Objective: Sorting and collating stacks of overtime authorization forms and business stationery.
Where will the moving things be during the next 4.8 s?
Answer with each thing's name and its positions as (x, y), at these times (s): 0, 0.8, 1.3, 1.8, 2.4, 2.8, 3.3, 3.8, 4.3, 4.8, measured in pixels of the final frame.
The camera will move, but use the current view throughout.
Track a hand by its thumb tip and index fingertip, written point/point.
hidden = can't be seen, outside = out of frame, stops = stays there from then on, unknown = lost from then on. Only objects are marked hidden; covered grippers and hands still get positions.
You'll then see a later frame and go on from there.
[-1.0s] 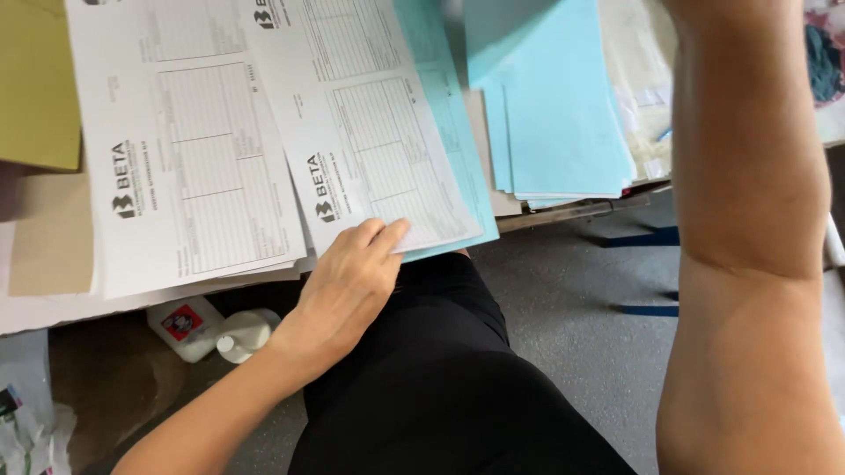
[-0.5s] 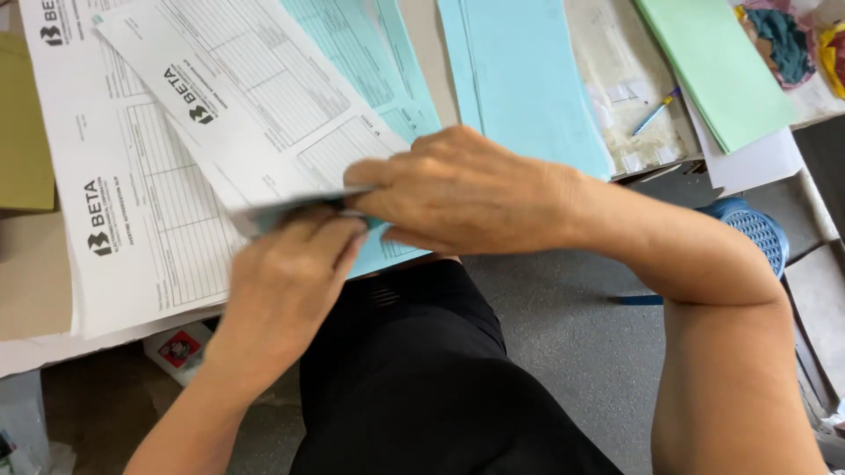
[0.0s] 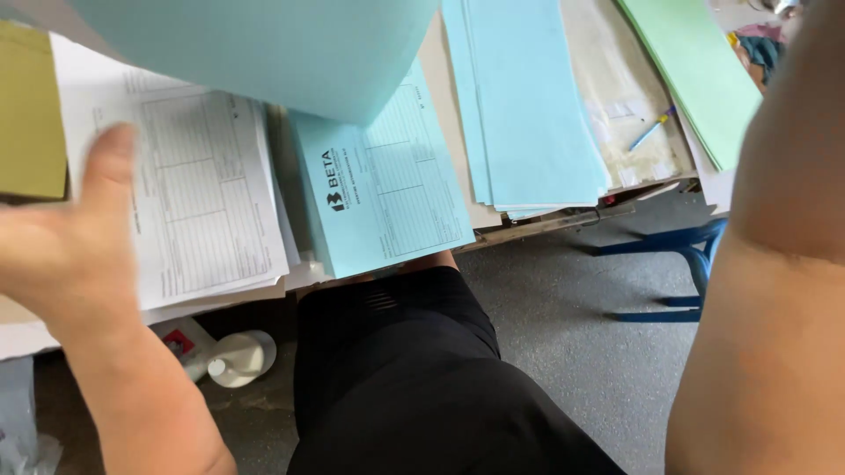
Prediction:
bunch of white and blue forms: (264, 46) (277, 68) (282, 105) (475, 81) (556, 103) (545, 90) (512, 84) stops
set of white and blue BETA forms: hidden (180, 115) (180, 115) (180, 115) (180, 115) (181, 123) (213, 109) (270, 114) (432, 121) (238, 128)
left hand: (116, 168)/(59, 136) (85, 153)/(29, 133) (83, 186)/(21, 148) (101, 222)/(63, 193) (199, 322)/(198, 294) (181, 313)/(182, 295) (241, 308)/(250, 285) (217, 325)/(188, 282) (200, 317)/(198, 307) (212, 335)/(207, 314)
right hand: (488, 26)/outside (540, 93)/(572, 60) (548, 115)/(575, 83) (580, 138)/(596, 119) (588, 181)/(612, 165) (593, 185)/(643, 162) (539, 165)/(564, 131) (407, 221)/(376, 227) (459, 264)/(453, 243) (273, 319)/(256, 293)

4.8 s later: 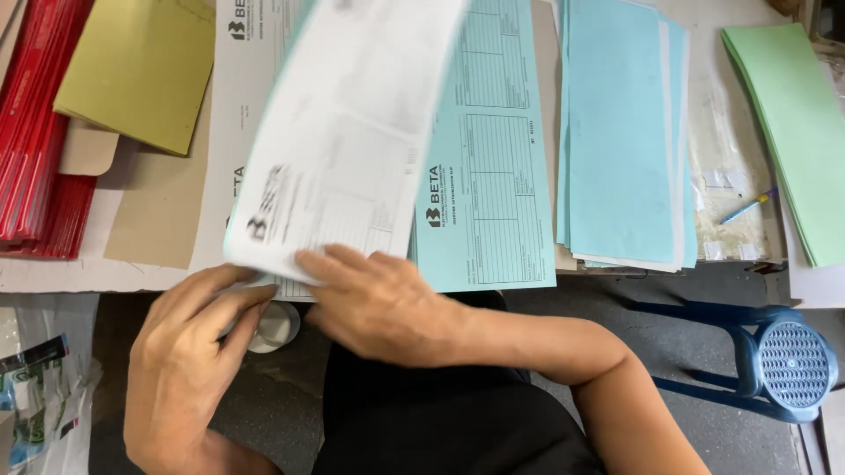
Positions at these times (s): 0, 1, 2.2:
set of white and blue BETA forms: (354, 119) (521, 136) (495, 148)
left hand: (260, 308)/(261, 287) (283, 290)/(281, 277) (284, 285)/(290, 260)
right hand: (323, 308)/(312, 277) (496, 308)/(503, 275) (517, 250)/(524, 234)

